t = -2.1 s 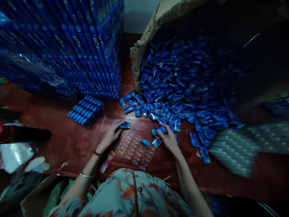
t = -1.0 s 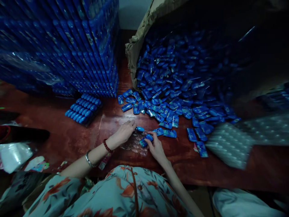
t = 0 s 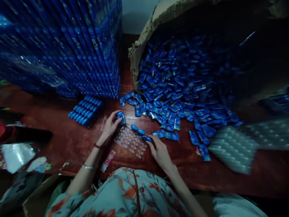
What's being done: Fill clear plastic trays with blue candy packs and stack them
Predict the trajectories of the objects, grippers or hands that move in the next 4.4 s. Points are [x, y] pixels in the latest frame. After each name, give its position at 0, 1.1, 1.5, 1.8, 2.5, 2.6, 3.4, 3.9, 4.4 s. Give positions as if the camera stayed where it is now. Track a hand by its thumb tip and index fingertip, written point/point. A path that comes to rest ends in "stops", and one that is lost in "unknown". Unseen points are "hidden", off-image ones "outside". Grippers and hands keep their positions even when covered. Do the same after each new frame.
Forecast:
blue candy pack: [147, 139] [142, 133] [149, 127] stops
blue candy pack: [121, 118] [134, 131] [141, 126] stops
blue candy pack: hidden hidden hidden [128, 119] [131, 136] [132, 135] hidden hidden [141, 130]
blue candy pack: [159, 134] [159, 134] [157, 133] [163, 140] [145, 139] [143, 137] hidden hidden [149, 131]
left hand: [122, 118]/[121, 112] [133, 134]/[138, 131] [141, 114]/[139, 105] [129, 117]/[132, 111] [126, 141]/[133, 135] [126, 141]/[134, 136] [131, 138]/[138, 135] [140, 130]/[143, 121] [159, 111]/[162, 105]
right hand: [149, 141]/[147, 136] [146, 138]/[140, 130] [164, 136]/[155, 130] [161, 143]/[163, 138] [149, 142]/[145, 137] [147, 141]/[143, 135] [141, 136]/[137, 135] [138, 141]/[141, 127] [161, 109]/[164, 105]

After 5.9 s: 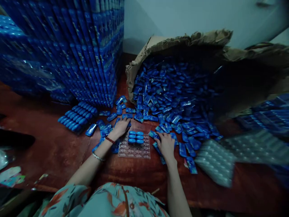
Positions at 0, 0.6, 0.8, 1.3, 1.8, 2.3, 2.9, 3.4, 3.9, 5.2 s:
blue candy pack: hidden [125, 147] [129, 146] [131, 144] stops
blue candy pack: [154, 135] [150, 150] [141, 147] [139, 146] stops
blue candy pack: hidden hidden hidden hidden [107, 133] [126, 149] [131, 147] stops
blue candy pack: hidden hidden hidden hidden [157, 150] [142, 151] [139, 149] stops
blue candy pack: hidden [108, 141] [108, 141] [108, 141] [108, 141] [108, 141] [108, 141] [108, 137] [126, 152] [129, 152]
blue candy pack: hidden hidden hidden hidden hidden [167, 161] [167, 161] [165, 160] [148, 156] [138, 155]
left hand: [129, 126]/[132, 120] [125, 149]/[124, 145] [128, 148]/[131, 147] [129, 148]/[135, 145] [105, 133]/[102, 132] [123, 154]/[128, 149] [128, 152]/[135, 148] [108, 139]/[106, 136] [124, 157]/[127, 150] [114, 150]/[117, 140]
right hand: [157, 138]/[157, 133] [153, 151]/[152, 146] [145, 150]/[142, 146] [140, 148]/[136, 145] [159, 151]/[161, 149] [145, 156]/[143, 150] [141, 154]/[136, 148] [164, 159]/[170, 157] [151, 160]/[152, 155] [162, 144]/[161, 140]

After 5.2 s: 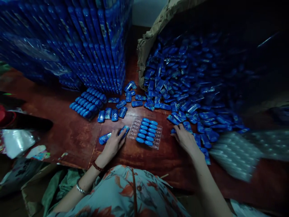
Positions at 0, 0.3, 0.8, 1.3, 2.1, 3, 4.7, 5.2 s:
blue candy pack: [124, 131] [129, 125] [135, 117] [138, 118] [135, 119] stops
blue candy pack: [174, 130] [169, 129] [164, 127] [160, 124] [159, 126] stops
blue candy pack: hidden hidden [123, 111] [123, 111] [124, 110] [132, 126] [134, 123] [134, 123]
blue candy pack: hidden hidden [173, 120] [173, 120] [171, 121] [158, 129] stops
left hand: [124, 137]/[127, 128] [124, 128]/[127, 121] [132, 120]/[136, 116] [135, 119]/[139, 120] [124, 112]/[123, 105] [129, 127]/[132, 124] [120, 126]/[123, 121] [99, 132]/[98, 131]
right hand: [173, 133]/[173, 129] [173, 131]/[175, 127] [168, 129]/[167, 126] [166, 128]/[157, 124] [172, 125]/[173, 119] [163, 135]/[157, 130] [174, 157]/[172, 158] unknown

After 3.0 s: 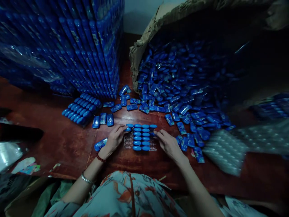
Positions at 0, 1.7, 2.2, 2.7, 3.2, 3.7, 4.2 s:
blue candy pack: [101, 145] [101, 145] [101, 145] [103, 140] [123, 133] [129, 131] [129, 131]
blue candy pack: hidden hidden hidden hidden [173, 143] [153, 138] [153, 136]
left hand: [125, 131]/[128, 127] [116, 130]/[119, 125] [94, 138]/[93, 137] [101, 142]/[97, 144] [119, 135]/[121, 131] [127, 134]/[131, 133] [126, 135]/[133, 131]
right hand: [158, 137]/[153, 132] [170, 158]/[169, 160] unknown

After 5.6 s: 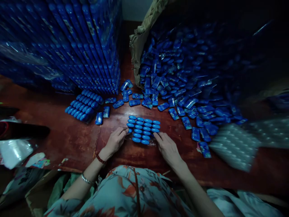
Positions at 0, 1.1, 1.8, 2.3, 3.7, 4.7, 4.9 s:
blue candy pack: [129, 131] [121, 134] [118, 131] stops
blue candy pack: [154, 135] [146, 132] stops
blue candy pack: hidden hidden hidden [138, 108] [146, 136] stops
left hand: [125, 133]/[129, 133] [118, 137]/[124, 137] [113, 125]/[115, 124] [130, 105]/[133, 100] [114, 139]/[124, 134] [106, 118]/[109, 115] [114, 110]/[114, 106]
right hand: [160, 140]/[152, 133] [186, 134]/[191, 128] [153, 104]/[150, 102] [139, 110]/[138, 106] [154, 141]/[144, 138] [155, 118]/[153, 115] [152, 119]/[149, 113]

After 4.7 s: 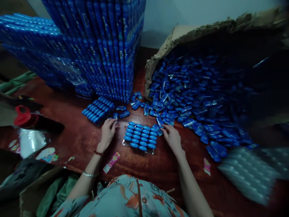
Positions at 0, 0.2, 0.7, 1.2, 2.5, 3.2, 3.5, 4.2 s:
clear plastic tray: [140, 138] [140, 138] [140, 138] [140, 138] [140, 138] [140, 138] [142, 136] [135, 135]
blue candy pack: [139, 125] [139, 125] [139, 125] [139, 125] [139, 125] [139, 125] [140, 124] [131, 121]
blue candy pack: [146, 131] [146, 131] [146, 131] [146, 131] [146, 131] [146, 131] [147, 130] [140, 126]
blue candy pack: [138, 129] [138, 129] [138, 129] [138, 129] [138, 129] [138, 129] [139, 127] [131, 125]
blue candy pack: [137, 133] [137, 133] [137, 133] [137, 133] [137, 133] [137, 133] [138, 130] [131, 129]
blue candy pack: [145, 136] [145, 136] [145, 136] [145, 136] [145, 136] [145, 136] [146, 134] [140, 130]
blue candy pack: [136, 137] [136, 137] [136, 137] [136, 137] [136, 137] [136, 137] [137, 134] [130, 133]
blue candy pack: [144, 139] [144, 139] [144, 139] [144, 139] [144, 139] [144, 139] [145, 138] [140, 134]
blue candy pack: [135, 141] [135, 141] [135, 141] [135, 141] [135, 141] [135, 141] [135, 138] [130, 137]
blue candy pack: [143, 143] [143, 143] [143, 143] [143, 143] [143, 143] [143, 143] [143, 142] [140, 138]
blue candy pack: [142, 148] [142, 148] [142, 148] [142, 148] [142, 148] [142, 148] [142, 146] [140, 142]
blue candy pack: [132, 124] [132, 124] [132, 124] [132, 124] [132, 124] [132, 124] [133, 121] [122, 120]
blue candy pack: [154, 130] [154, 130] [154, 130] [154, 130] [154, 130] [154, 130] [155, 130] [147, 123]
blue candy pack: [131, 127] [131, 127] [131, 127] [131, 127] [131, 127] [131, 127] [132, 124] [122, 124]
blue candy pack: [154, 134] [154, 134] [154, 134] [154, 134] [154, 134] [154, 134] [154, 134] [148, 127]
blue candy pack: [130, 131] [130, 131] [130, 131] [130, 131] [130, 131] [130, 131] [130, 127] [121, 127]
blue candy pack: [153, 137] [153, 137] [153, 137] [153, 137] [153, 137] [153, 137] [154, 138] [148, 131]
blue candy pack: [129, 134] [129, 134] [129, 134] [129, 134] [129, 134] [129, 134] [129, 131] [121, 132]
blue candy pack: [152, 142] [152, 142] [152, 142] [152, 142] [152, 142] [152, 142] [152, 142] [149, 134]
blue candy pack: [128, 139] [128, 139] [128, 139] [128, 139] [128, 139] [128, 139] [128, 135] [122, 136]
blue candy pack: [151, 146] [151, 146] [151, 146] [151, 146] [151, 146] [151, 146] [151, 146] [147, 139]
blue candy pack: [124, 115] [125, 114] [119, 132] [118, 133] [125, 142] [127, 142] [126, 142] [124, 142]
blue candy pack: [158, 130] [157, 128] [167, 158] [159, 155] [153, 152] [150, 151] [148, 151] [146, 145]
left hand: [117, 122]/[120, 121] [124, 117]/[124, 113] [118, 133]/[118, 131] [119, 136]/[120, 133] [120, 145]/[128, 140] [124, 146]/[130, 147] [128, 145]/[132, 138] [120, 133]/[120, 124]
right hand: [162, 129]/[160, 126] [159, 130]/[156, 124] [166, 153]/[168, 150] [160, 154]/[161, 150] [159, 156]/[155, 152] [155, 153]/[145, 151] [152, 153]/[148, 145] [150, 136]/[153, 126]

